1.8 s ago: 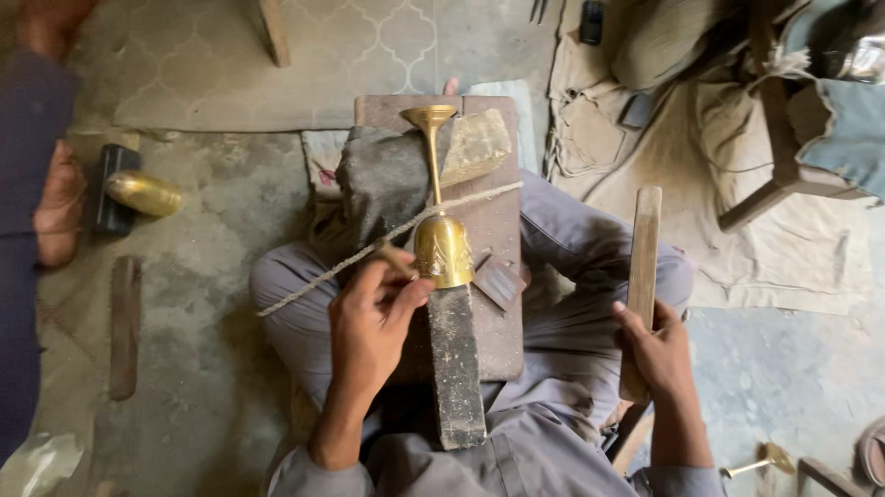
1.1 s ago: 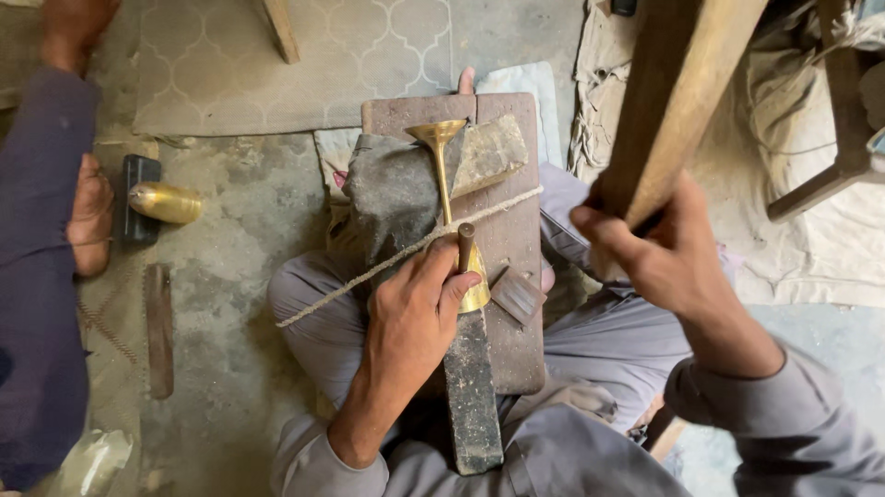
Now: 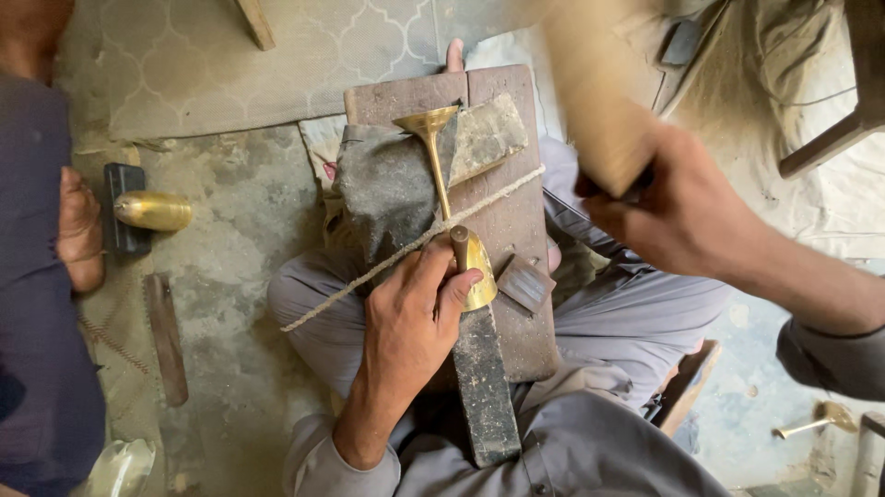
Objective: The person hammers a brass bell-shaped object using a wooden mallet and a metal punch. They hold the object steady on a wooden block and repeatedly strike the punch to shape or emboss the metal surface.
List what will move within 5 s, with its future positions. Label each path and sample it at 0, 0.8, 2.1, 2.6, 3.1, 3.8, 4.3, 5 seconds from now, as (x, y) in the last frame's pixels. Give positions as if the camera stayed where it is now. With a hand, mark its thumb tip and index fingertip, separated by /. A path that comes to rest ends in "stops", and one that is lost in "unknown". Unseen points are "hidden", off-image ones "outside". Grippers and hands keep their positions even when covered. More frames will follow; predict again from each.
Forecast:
metal punch: (460, 248) (469, 266) (476, 242) (480, 253) (485, 239) (498, 238) (496, 238) (429, 238)
light flat wooden mallet stick: (595, 90) (535, 216) (756, 6) (608, 157) (749, 26) (773, 25) (780, 30) (704, 55)
left hand: (478, 275)/(458, 245) (482, 273)/(467, 250) (491, 271)/(468, 242) (495, 273)/(475, 240) (495, 270)/(475, 237) (500, 274)/(487, 235) (497, 274)/(485, 232) (454, 257)/(441, 253)
right hand: (603, 190)/(598, 174) (654, 200)/(648, 174) (702, 130)/(698, 72) (695, 137)/(669, 85) (695, 111)/(676, 90) (709, 130)/(697, 113) (708, 130)/(712, 108) (740, 110)/(720, 95)

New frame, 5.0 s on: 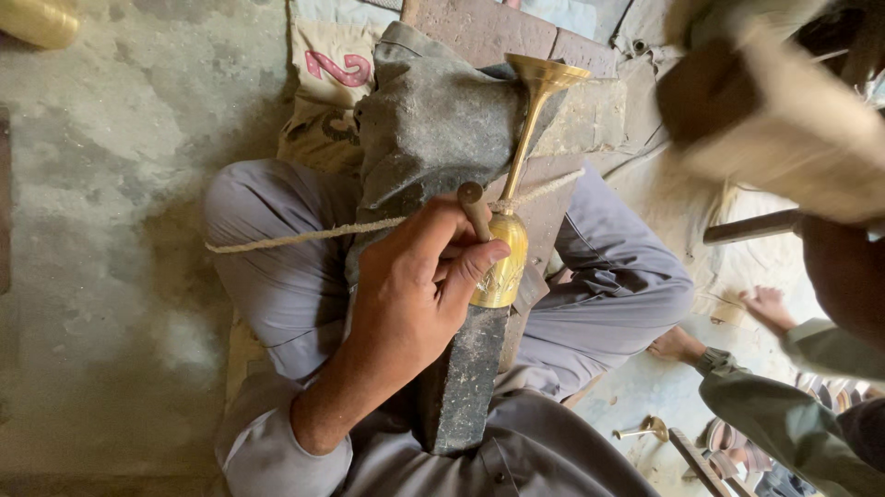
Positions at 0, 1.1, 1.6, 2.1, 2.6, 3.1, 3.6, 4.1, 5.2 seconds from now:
metal punch: (477, 214) (484, 228) (481, 229) (489, 236) (504, 240) (503, 246) (508, 237) (504, 250) (508, 248)
light flat wooden mallet stick: (781, 131) (680, 118) (688, 93) (632, 152) (577, 164) (611, 174) (751, 109) (600, 163) (718, 93)
left hand: (503, 248)/(483, 236) (507, 254)/(488, 218) (505, 254)/(481, 236) (505, 256)/(488, 225) (511, 263)/(502, 220) (515, 272)/(511, 222) (514, 276)/(510, 222) (511, 278)/(512, 230) (507, 283)/(496, 248)
right hand: (785, 195)/(774, 174) (784, 142)/(743, 102) (806, 162)/(736, 136) (813, 174)/(761, 148) (776, 187)/(783, 125) (768, 207)/(772, 191) (777, 178)/(786, 163) (799, 183)/(785, 172) (751, 159)/(762, 170)

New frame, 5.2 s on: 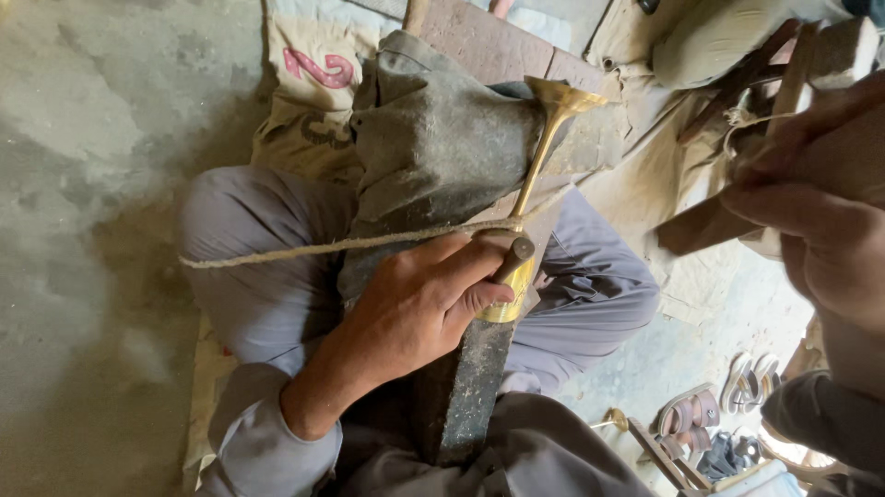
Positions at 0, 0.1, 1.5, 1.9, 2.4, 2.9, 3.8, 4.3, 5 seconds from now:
metal punch: (512, 262) (505, 265) (435, 246) (352, 250) (461, 237) (475, 264) (412, 241) (453, 219) (505, 221)
light flat wooden mallet stick: (823, 159) (682, 199) (636, 345) (525, 356) stops
dark worn wooden mallet stick: (558, 403) (558, 403) (558, 403) (563, 379) (707, 367) (686, 270) (731, 219) (707, 151) (803, 111)
left hand: (511, 298)/(499, 263) (508, 297)/(501, 265) (462, 270)/(444, 221) (379, 262)/(357, 223) (487, 272)/(476, 231) (496, 283)/(483, 265) (459, 259)/(439, 244) (491, 243)/(463, 211) (528, 251)/(508, 224)
right hand: (728, 180)/(738, 190) (723, 194)/(727, 196) (593, 332)/(597, 320) (543, 357)/(553, 381) (671, 341)/(688, 341) (669, 200)/(660, 175) (686, 234)/(732, 176) (685, 273)/(750, 213) (764, 201)/(773, 117)

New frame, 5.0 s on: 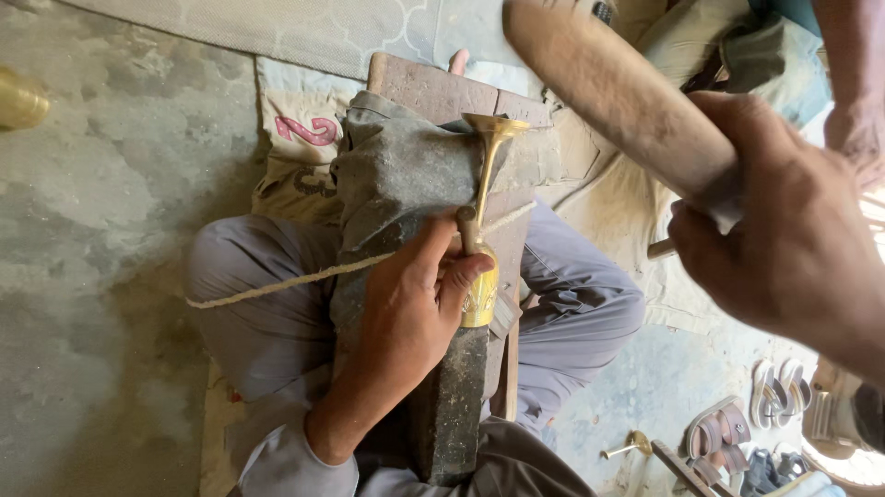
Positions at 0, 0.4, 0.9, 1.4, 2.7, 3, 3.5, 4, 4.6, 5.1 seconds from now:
metal punch: (469, 235) (458, 236) (471, 240) (474, 253) (478, 267) (477, 273) (475, 283) (473, 292) (493, 238) (495, 244)
dark worn wooden mallet stick: (629, 104) (611, 125) (595, 182) (599, 204) (596, 200) (597, 248) (569, 292) (568, 263) (745, 209) (719, 195)
left hand: (491, 259)/(473, 238) (488, 257)/(467, 238) (494, 261)/(472, 239) (495, 265)/(472, 252) (499, 285)/(480, 264) (493, 288)/(479, 260) (470, 304)/(462, 288) (483, 299)/(464, 268) (498, 271)/(487, 234) (498, 275)/(487, 243)
right hand: (692, 192)/(679, 121) (697, 190)/(670, 125) (703, 189)/(680, 129) (705, 203)/(676, 161) (697, 238)/(696, 186) (689, 251)/(677, 214) (694, 289)/(676, 226) (679, 271)/(665, 235) (663, 223)/(670, 216) (632, 245)/(640, 233)

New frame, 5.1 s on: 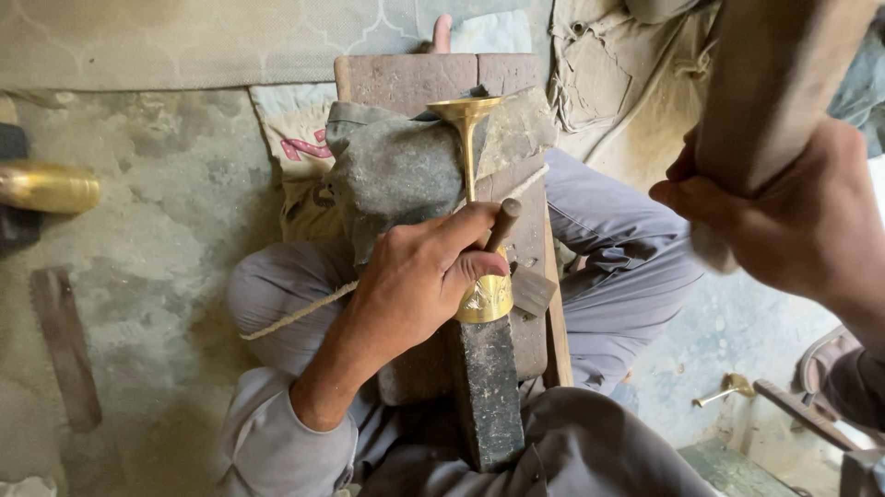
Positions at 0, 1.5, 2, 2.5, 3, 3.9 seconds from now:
metal punch: (501, 229) (509, 267) (488, 283) (428, 264) (365, 244) hidden
dark worn wooden mallet stick: (767, 110) (650, 253) (640, 277) (634, 284) (677, 248) (571, 204)
left hand: (509, 261)/(492, 230) (480, 282)/(506, 258) (476, 289)/(514, 258) (476, 295)/(498, 272) (407, 258)/(384, 235) (473, 274)/(447, 270)
right hand: (667, 191)/(676, 174) (668, 257)/(697, 215) (688, 283)/(708, 241) (666, 296)/(685, 243) (624, 281)/(657, 265) (608, 158)/(594, 110)

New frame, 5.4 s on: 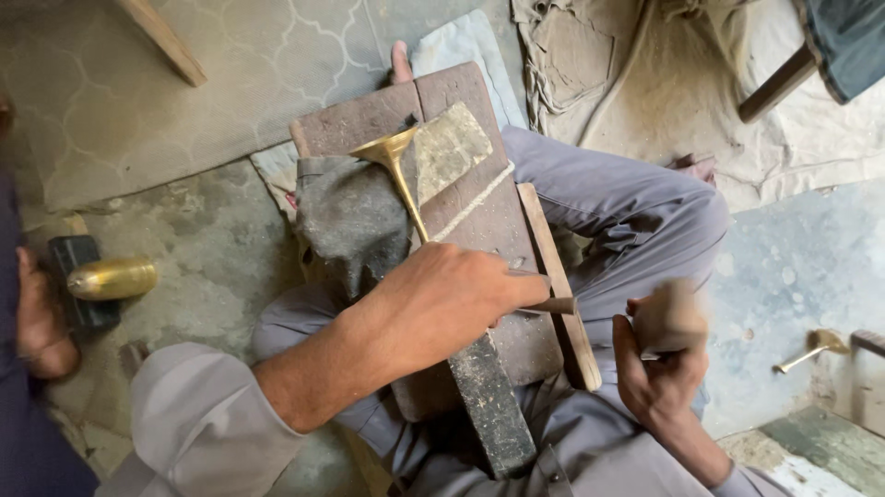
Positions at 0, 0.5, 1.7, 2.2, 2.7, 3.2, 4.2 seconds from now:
metal punch: (545, 305) (434, 254) (485, 238) (548, 270) (487, 250) (456, 256) (402, 230)
dark worn wooden mallet stick: (671, 320) (651, 220) (689, 178) (717, 246) (595, 183) (559, 152) (516, 75)
left hand: (503, 299)/(553, 288) (470, 283)/(444, 251) (491, 268)/(482, 224) (502, 273)/(548, 249) (479, 271)/(480, 237) (481, 282)/(452, 252) (438, 247)/(415, 240)
right hand: (618, 320)/(648, 301) (635, 262)/(661, 223) (650, 257)/(674, 200) (656, 275)/(693, 239) (652, 180)/(649, 154) (630, 134)/(599, 87) (616, 66)/(567, 2)

